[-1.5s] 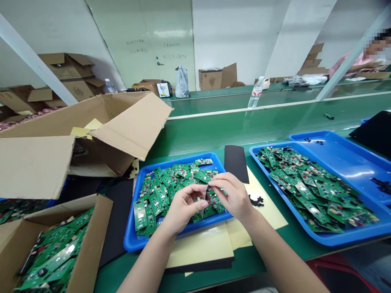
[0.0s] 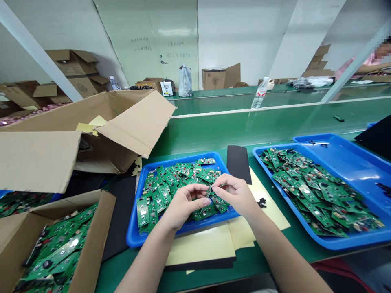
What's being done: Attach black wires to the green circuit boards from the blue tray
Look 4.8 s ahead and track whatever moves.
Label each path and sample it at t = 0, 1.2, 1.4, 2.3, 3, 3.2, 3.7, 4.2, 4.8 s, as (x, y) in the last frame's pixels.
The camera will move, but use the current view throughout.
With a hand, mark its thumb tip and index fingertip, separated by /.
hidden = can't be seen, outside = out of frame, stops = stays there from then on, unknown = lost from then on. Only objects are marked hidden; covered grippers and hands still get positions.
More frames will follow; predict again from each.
green circuit board: (208, 194) (208, 191) (209, 192) (211, 193) (209, 204) (209, 203) (208, 205) (211, 206) (209, 198)
left hand: (213, 203)/(210, 191) (207, 197)/(207, 186) (211, 201)/(209, 188) (214, 194)/(213, 188) (212, 194)/(217, 195) (211, 193)/(216, 193) (209, 195)/(215, 199) (212, 197)/(217, 199) (210, 188)/(213, 189)
right hand: (213, 188)/(213, 191) (213, 193)/(216, 198) (215, 194)/(217, 201) (215, 187)/(219, 192) (215, 188)/(209, 189) (214, 187)/(209, 181) (212, 194)/(208, 188) (213, 190)/(210, 191) (209, 183)/(207, 186)

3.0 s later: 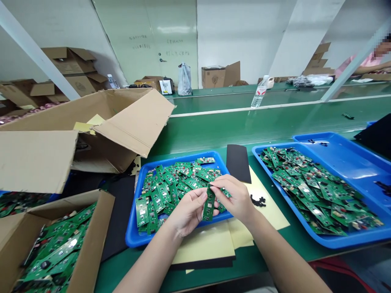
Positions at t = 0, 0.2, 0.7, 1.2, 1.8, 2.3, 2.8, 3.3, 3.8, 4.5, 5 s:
green circuit board: (209, 203) (208, 202) (208, 204) (211, 206) (208, 198) (300, 167) hidden hidden hidden hidden hidden
yellow backing sheet: (204, 245) (204, 245) (204, 245) (204, 245) (204, 245) (204, 245) (204, 245) (204, 245) (204, 245) (191, 248) (190, 248)
left hand: (211, 194)/(217, 195) (210, 192)/(215, 193) (209, 195)/(215, 199) (212, 197)/(216, 199) (210, 187)/(213, 189) (202, 182)/(206, 178) (214, 215)/(210, 212) (229, 263)/(231, 253) (227, 251)/(232, 243) (229, 250)/(234, 247) (229, 253)/(235, 249)
right hand: (215, 187)/(208, 189) (214, 187)/(209, 181) (211, 194)/(208, 187) (213, 190)/(209, 191) (209, 183)/(207, 186) (293, 157)/(287, 157) (305, 161)/(305, 163) (248, 228)/(241, 223) (245, 253)/(239, 235) (233, 239)/(230, 219) (232, 241)/(226, 224)

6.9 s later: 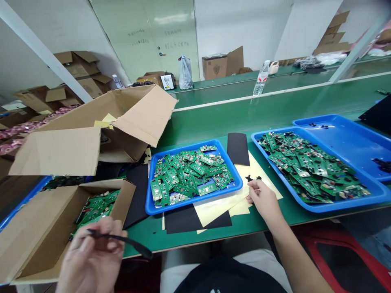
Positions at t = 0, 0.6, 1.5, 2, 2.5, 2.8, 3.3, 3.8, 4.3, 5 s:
green circuit board: hidden hidden (202, 166) (183, 146) (183, 147) (183, 154) (181, 154) (182, 154) (185, 153) (186, 152)
thin black wire strip: (122, 239) (221, 200) (220, 147) (207, 144) (205, 132) (204, 134) (197, 140) stops
yellow backing sheet: (221, 204) (213, 202) stops
left hand: (108, 238)/(108, 228) (209, 204)/(217, 198) (196, 168)/(198, 166) (183, 132)/(179, 135) (185, 132)/(194, 126) (185, 136)/(198, 126) (183, 140)/(196, 125) (183, 137)/(197, 125) (186, 134)/(200, 126) (186, 134)/(199, 126)
right hand: (251, 189)/(248, 186) (224, 204)/(224, 214) (217, 152)/(219, 159) (193, 147)/(193, 148) (206, 134)/(202, 142) (208, 136)/(205, 144) (202, 142)/(202, 151) (202, 142)/(202, 150) (202, 141)/(207, 155) (201, 143)/(204, 155)

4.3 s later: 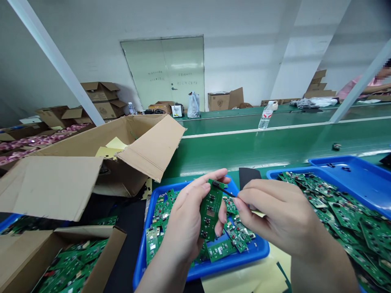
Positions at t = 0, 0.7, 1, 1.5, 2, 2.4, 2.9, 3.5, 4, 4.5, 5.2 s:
green circuit board: (210, 211) (212, 211) (212, 211) (214, 209) (223, 205) (230, 206) (226, 202) (228, 194) (223, 188) (221, 188) (225, 192)
thin black wire strip: (229, 194) (227, 195) (226, 192) (228, 189) (253, 226) (249, 213) (234, 181) (244, 179) (242, 187) (240, 191) (236, 197)
left hand: (212, 183)/(229, 173) (213, 183)/(229, 173) (212, 183)/(229, 173) (217, 183)/(232, 172) (228, 184)/(233, 171) (237, 190)/(243, 220) (231, 188)/(242, 196) (230, 203)/(235, 168) (225, 194)/(231, 176) (220, 195)/(225, 176) (216, 192)/(226, 184)
right hand: (237, 199)/(242, 218) (235, 201)/(238, 218) (234, 200)/(237, 216) (237, 193)/(238, 205) (241, 179)/(238, 185) (240, 177)/(233, 183) (244, 174)/(244, 141) (242, 185)/(234, 177) (242, 191)/(238, 191) (242, 205)/(235, 192) (242, 200)/(228, 185)

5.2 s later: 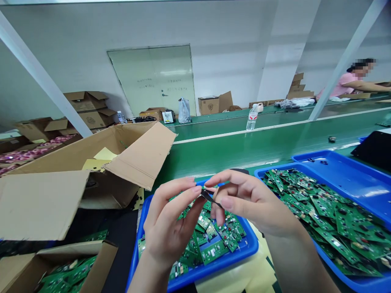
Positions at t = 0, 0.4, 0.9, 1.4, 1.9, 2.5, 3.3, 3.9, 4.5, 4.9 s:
green circuit board: (204, 196) (204, 196) (203, 198) (201, 198) (205, 202) (209, 199) (212, 199) (210, 213) (194, 196) (194, 193)
thin black wire strip: (213, 200) (220, 206) (208, 198) (219, 212) (221, 211) hidden hidden hidden (217, 179) (225, 179)
left hand: (198, 197)/(202, 190) (198, 196)/(204, 193) (199, 196)/(204, 194) (197, 199)/(199, 190) (205, 207)/(208, 192) (213, 215)/(211, 188) (209, 207)/(205, 180) (208, 214)/(216, 191) (202, 196)/(209, 183) (195, 204)/(212, 194)
right hand: (217, 203)/(206, 189) (218, 184)/(210, 189) (211, 204)/(200, 186) (212, 207)/(198, 181) (214, 209)/(199, 181) (218, 201)/(212, 168) (219, 190)/(213, 190) (222, 188)/(210, 191) (222, 194)/(198, 195) (275, 163)/(264, 160)

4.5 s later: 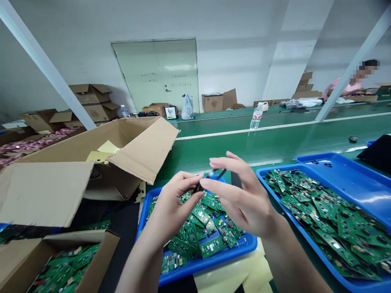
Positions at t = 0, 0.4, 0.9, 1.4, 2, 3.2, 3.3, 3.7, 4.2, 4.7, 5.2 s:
green circuit board: (197, 190) (196, 188) (203, 193) (198, 190) (196, 189) (199, 196) (200, 194) (197, 191) (191, 192) (198, 200) (201, 201)
thin black wire strip: (220, 175) (228, 175) (212, 195) (205, 187) (203, 185) (209, 191) (210, 189) (203, 183) (212, 185) (212, 190) (213, 194)
left hand: (204, 192)/(211, 179) (197, 198)/(215, 189) (197, 200)/(213, 198) (196, 195)/(201, 201) (194, 192)/(198, 203) (199, 202)/(204, 183) (202, 202)/(205, 182) (196, 193)/(201, 178) (199, 194)/(197, 176) (204, 204)/(210, 186) (207, 208)/(215, 191)
right hand: (225, 189)/(201, 189) (282, 161)/(271, 157) (216, 194)/(207, 179) (214, 191)/(210, 194) (210, 202)/(205, 212) (221, 195)/(219, 201) (223, 193)/(221, 199) (205, 203)/(196, 205) (219, 189)/(215, 192) (221, 186)/(216, 191) (218, 189)/(211, 194)

